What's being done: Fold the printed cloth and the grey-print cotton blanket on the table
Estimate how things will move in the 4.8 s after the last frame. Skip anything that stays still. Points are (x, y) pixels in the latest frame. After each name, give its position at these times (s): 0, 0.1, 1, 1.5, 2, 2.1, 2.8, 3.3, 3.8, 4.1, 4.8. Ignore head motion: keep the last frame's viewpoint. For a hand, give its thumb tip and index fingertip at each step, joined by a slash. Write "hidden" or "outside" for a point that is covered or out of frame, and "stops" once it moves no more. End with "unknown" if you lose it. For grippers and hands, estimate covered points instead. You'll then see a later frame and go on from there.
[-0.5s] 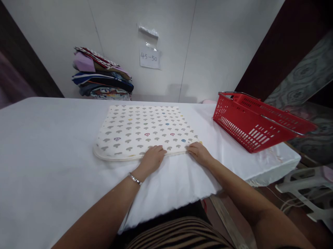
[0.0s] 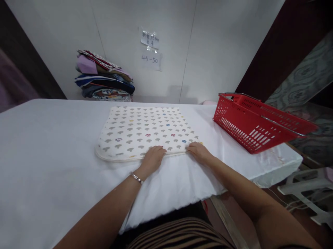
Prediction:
right hand: (188, 150)/(186, 152) (188, 149)/(187, 152) (188, 152)/(186, 153) (187, 151)/(187, 153) (190, 153)/(185, 152) (190, 154)/(185, 153) (188, 153)/(185, 153) (187, 152)/(184, 152) (182, 153)/(180, 154) stops

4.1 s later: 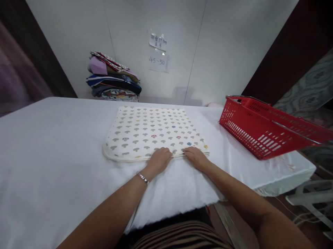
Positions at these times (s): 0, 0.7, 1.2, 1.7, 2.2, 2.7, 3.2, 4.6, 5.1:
white mushroom-print cotton blanket: (153, 130) (154, 130) (154, 130) (153, 130) (151, 130) (150, 130) (150, 131) (165, 132) (164, 132)
left hand: (172, 157)/(171, 158) (172, 157)/(172, 159) (173, 159)/(173, 160) (173, 158)/(172, 161) (173, 158)/(171, 161) (171, 159)/(171, 162) (171, 159)/(172, 161) (171, 164)/(173, 162) (114, 156)/(117, 157)
right hand: (186, 156)/(183, 156) (187, 156)/(184, 155) (187, 157)/(184, 157) (196, 152)/(192, 151) (204, 148)/(209, 153) (203, 151)/(208, 153) (205, 147)/(208, 149) (184, 153)/(182, 145) unknown

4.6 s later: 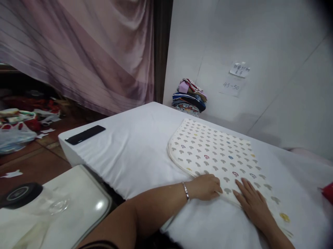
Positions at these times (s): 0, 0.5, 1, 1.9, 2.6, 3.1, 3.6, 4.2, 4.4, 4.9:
left hand: (219, 196)/(221, 195) (175, 154)/(176, 155) (172, 149)/(170, 154) (170, 152)/(169, 153) (171, 149)/(168, 152) (170, 151)/(168, 152) (169, 148)/(169, 152) (168, 153)/(167, 153) (168, 153)/(167, 153) (169, 148)/(167, 152)

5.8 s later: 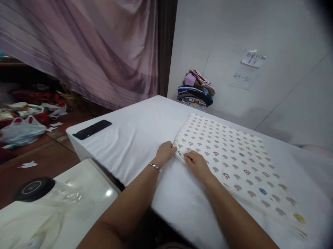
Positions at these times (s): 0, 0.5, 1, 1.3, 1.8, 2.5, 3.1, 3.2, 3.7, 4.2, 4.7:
white mushroom-print cotton blanket: (229, 152) (229, 153) (231, 155) (232, 155) (233, 156) (233, 158) (233, 158) (233, 158) (233, 156) stops
left hand: (175, 148)/(173, 149) (177, 148)/(173, 146) (182, 152)/(180, 153) (187, 159)/(185, 158) (185, 157)/(183, 158) (185, 158)/(185, 159) (183, 159)/(184, 158) stops
right hand: (186, 156)/(182, 158) (192, 166)/(187, 165) (191, 165)/(188, 164) (192, 164)/(188, 164) (190, 162)/(188, 165) (189, 160)/(186, 159) (187, 159)/(184, 157) stops

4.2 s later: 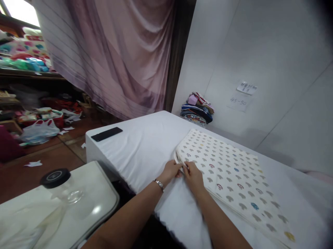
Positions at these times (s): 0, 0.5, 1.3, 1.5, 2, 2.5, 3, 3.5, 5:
left hand: (182, 166)/(181, 167) (182, 166)/(181, 166) (180, 165)/(179, 166) (179, 163)/(179, 166) (178, 166)/(177, 165) (176, 167)/(174, 159) (187, 175)/(188, 176) (194, 178)/(193, 180) (200, 179)/(198, 182)
right hand: (185, 167)/(183, 165) (185, 169)/(182, 166) (185, 170)/(180, 165) (185, 170)/(180, 166) (185, 173)/(181, 170) (201, 186)/(195, 184) (203, 187)/(198, 184) (226, 198)/(219, 196) (223, 197)/(216, 192)

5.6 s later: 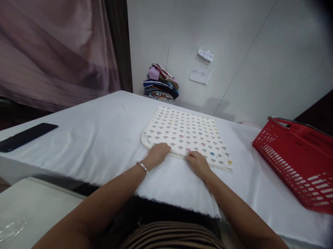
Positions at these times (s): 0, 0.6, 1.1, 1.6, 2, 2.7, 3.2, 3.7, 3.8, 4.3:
left hand: (169, 151)/(169, 153) (170, 154)/(172, 155) (172, 152)/(171, 155) (171, 154)/(172, 157) (170, 155)/(170, 158) (171, 153)/(171, 156) (173, 157)/(173, 159) (176, 155)/(176, 157) (175, 155)/(176, 156) (179, 155)/(179, 156)

